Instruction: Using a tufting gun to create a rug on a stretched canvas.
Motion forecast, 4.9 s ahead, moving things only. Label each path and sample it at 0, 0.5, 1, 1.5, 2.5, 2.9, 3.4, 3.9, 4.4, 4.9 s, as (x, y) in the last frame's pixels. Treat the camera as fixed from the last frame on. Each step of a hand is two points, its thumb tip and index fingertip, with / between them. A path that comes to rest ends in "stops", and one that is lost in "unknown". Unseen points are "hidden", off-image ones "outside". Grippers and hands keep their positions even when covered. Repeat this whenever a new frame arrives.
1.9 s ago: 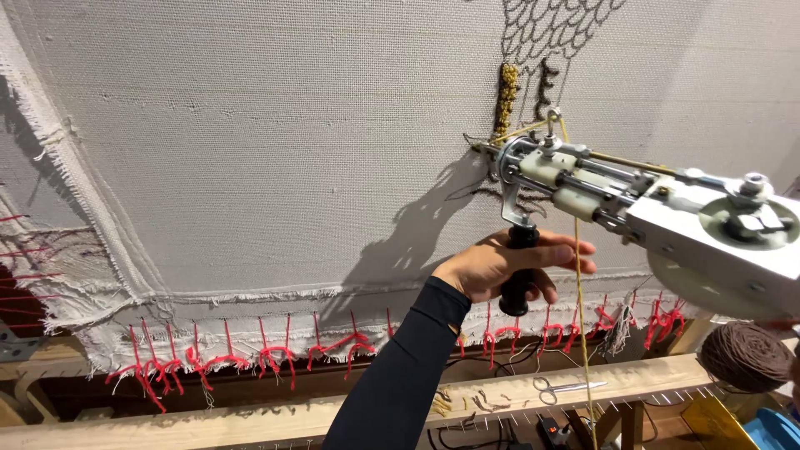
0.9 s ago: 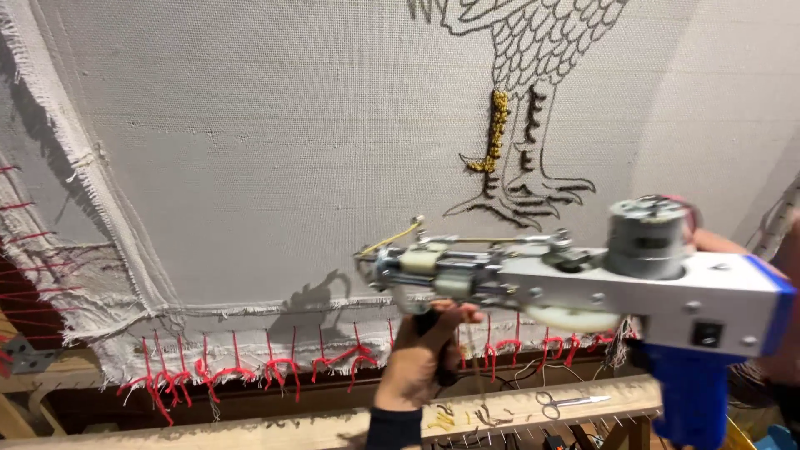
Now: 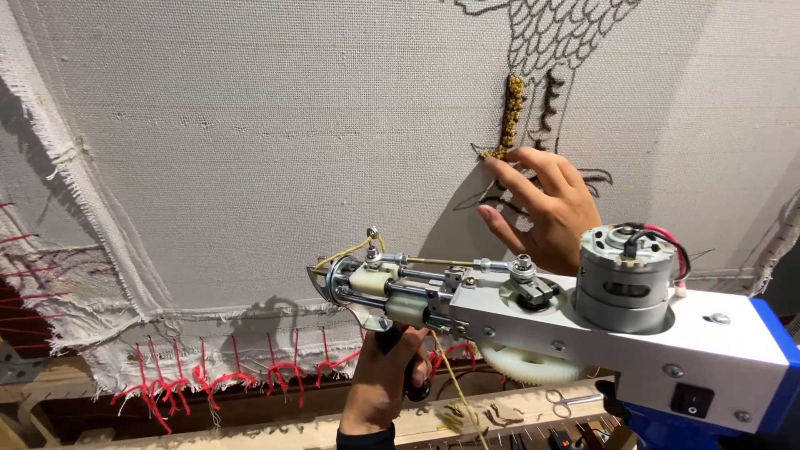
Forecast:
silver and blue tufting gun: (556, 331) (537, 316) (526, 300) (540, 306) (541, 302) (545, 310) (547, 305) (546, 302) (556, 308) (551, 302)
small steel scissors: (571, 401) (571, 401) (571, 401) (580, 341) (603, 188) (593, 181) (577, 187) (585, 183) (556, 172) (597, 170)
right hand: (483, 210)/(489, 164) (576, 383)/(573, 353) (582, 428)/(573, 393) (612, 443)/(603, 428) (589, 171)/(577, 156) (549, 170)/(542, 155) (522, 173)/(519, 158) (523, 167)/(522, 153) (501, 156)/(504, 146) (531, 162)/(528, 152)

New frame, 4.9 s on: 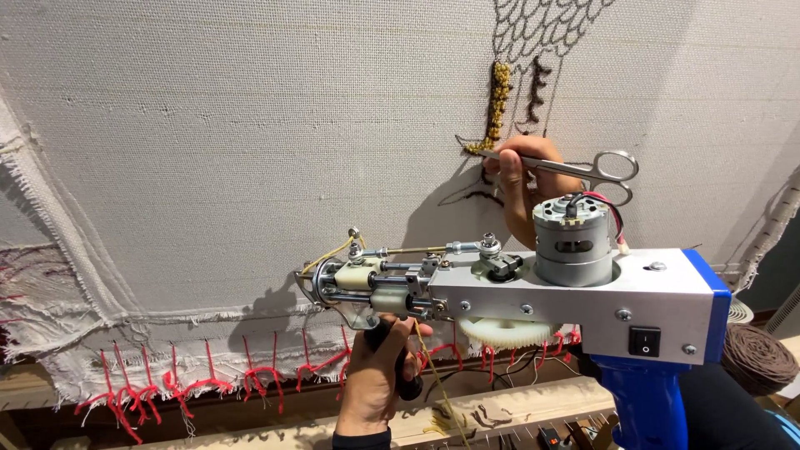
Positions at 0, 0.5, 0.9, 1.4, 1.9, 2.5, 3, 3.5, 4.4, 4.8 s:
small steel scissors: (569, 169) (550, 167) (568, 170) (527, 172) (574, 172) (541, 165) (569, 166) (577, 172) (565, 165) (570, 159)
right hand: (505, 161)/(503, 151) (491, 157)/(489, 149) (503, 162)/(501, 150) (477, 151)/(480, 148) (512, 161)/(507, 149) (486, 154)/(484, 147) (508, 156)/(505, 146) (517, 156)/(513, 147) (505, 153)/(502, 144) (507, 147)/(502, 143)

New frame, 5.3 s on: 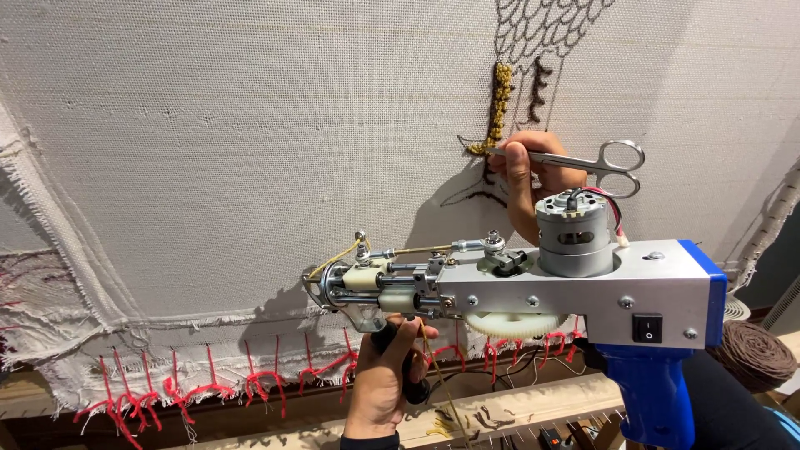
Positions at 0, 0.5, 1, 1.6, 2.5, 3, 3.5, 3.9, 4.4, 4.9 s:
silver and blue tufting gun: (531, 292) (534, 294) (532, 291) (531, 291) (530, 288) (528, 289) (532, 289) (570, 281) (563, 261) (614, 279)
small steel scissors: (572, 162) (580, 164) (552, 163) (571, 163) (567, 157) (650, 197) (569, 385) (567, 402) (589, 403) (589, 403)
yellow yarn strand: (441, 375) (441, 378) (441, 376) (441, 375) (442, 374) (442, 376) (452, 380) (478, 381) (488, 385) (542, 381)
left hand: (412, 321)/(416, 327) (412, 321)/(414, 328) (412, 319)/(413, 327) (412, 319)/(417, 328) (413, 318)/(417, 328) (412, 318)/(417, 330) (421, 322)/(425, 330) (444, 321)/(446, 313) (455, 317)/(463, 312) (515, 330)/(525, 322)
right hand: (513, 149)/(506, 147) (519, 148)/(510, 147) (494, 149)/(494, 141) (510, 148)/(506, 142) (505, 142)/(502, 137) (611, 280)/(598, 270) (585, 402)/(578, 393) (575, 403)/(577, 395) (628, 342)/(616, 351) (670, 306)/(630, 314)

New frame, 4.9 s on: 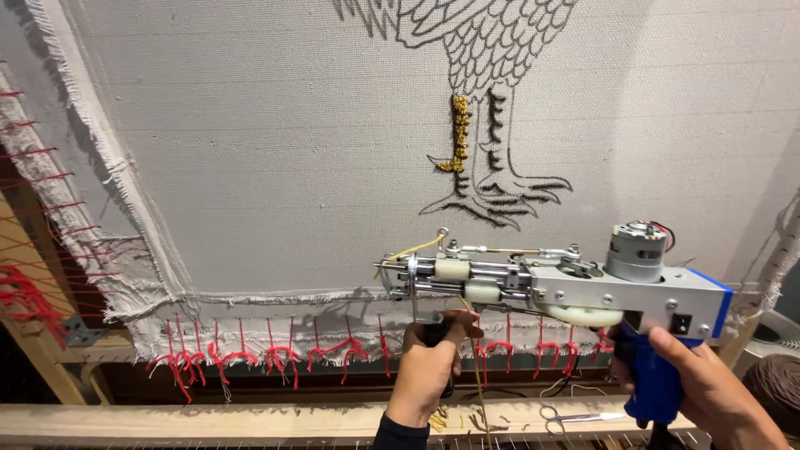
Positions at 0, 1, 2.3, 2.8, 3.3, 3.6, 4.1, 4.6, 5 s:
silver and blue tufting gun: (581, 294) (594, 301) (481, 260) (466, 261) (485, 275) (478, 265) (563, 258) (647, 267) (700, 255)
yellow yarn strand: (479, 369) (473, 372) hidden (410, 386) (662, 281) (666, 157) (441, 354) (461, 367) (531, 241)
left hand: (463, 323)/(473, 317) (482, 334)/(488, 320) (381, 305)/(394, 312) (365, 309)/(378, 311) (386, 312)/(402, 318) (381, 308)/(397, 313) (434, 294)/(448, 301) (502, 292)/(494, 267) (510, 282)/(513, 264)
right hand: (654, 331)/(624, 337) (673, 342)/(631, 349) unknown

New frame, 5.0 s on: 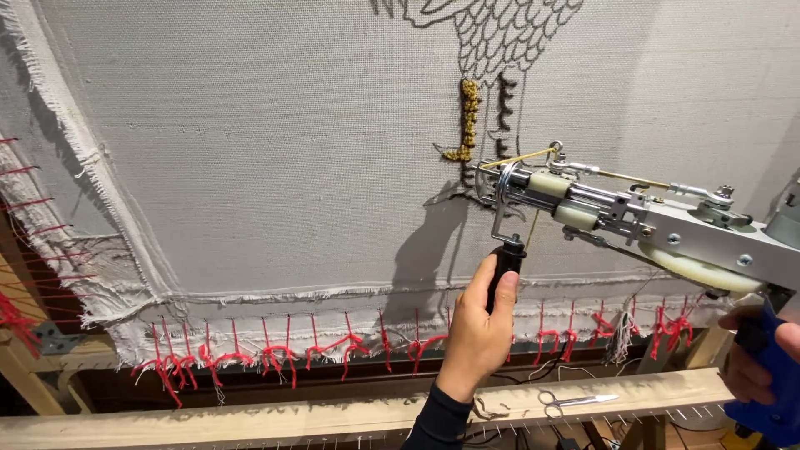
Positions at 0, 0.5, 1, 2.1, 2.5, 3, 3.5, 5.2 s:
silver and blue tufting gun: (688, 238) (676, 234) (670, 238) (642, 236) (644, 237) (653, 234) (683, 235) (747, 238)
yellow yarn strand: (531, 231) (523, 240) (515, 254) (489, 269) (477, 329) (477, 331) (523, 246) (568, 277)
left hand: (513, 274)/(513, 255) (507, 270)/(509, 254) (500, 265)/(510, 253) (474, 251)/(490, 234) (477, 251)/(492, 235) (479, 247)/(494, 232) (529, 278)/(533, 249) (585, 294)/(580, 327)
right hand: (779, 328)/(721, 320) (777, 327)/(718, 322) (780, 351)/(715, 335) (694, 340)/(705, 357) (696, 342)/(691, 351) (705, 337)/(697, 356) outside/(727, 334) outside/(795, 337)

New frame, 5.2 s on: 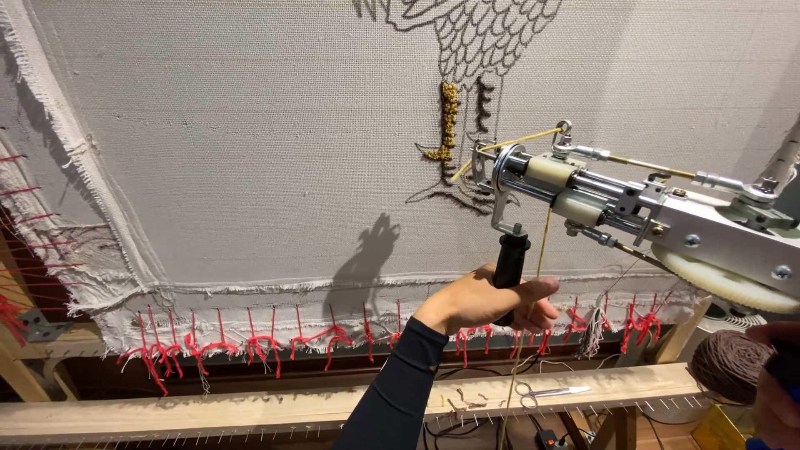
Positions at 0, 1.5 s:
silver and blue tufting gun: (706, 234) (646, 241)
yellow yarn strand: (539, 269) (506, 276)
left hand: (553, 284)/(549, 316) (531, 264)/(498, 303)
right hand: outside/(748, 328) (749, 346)/(691, 323)

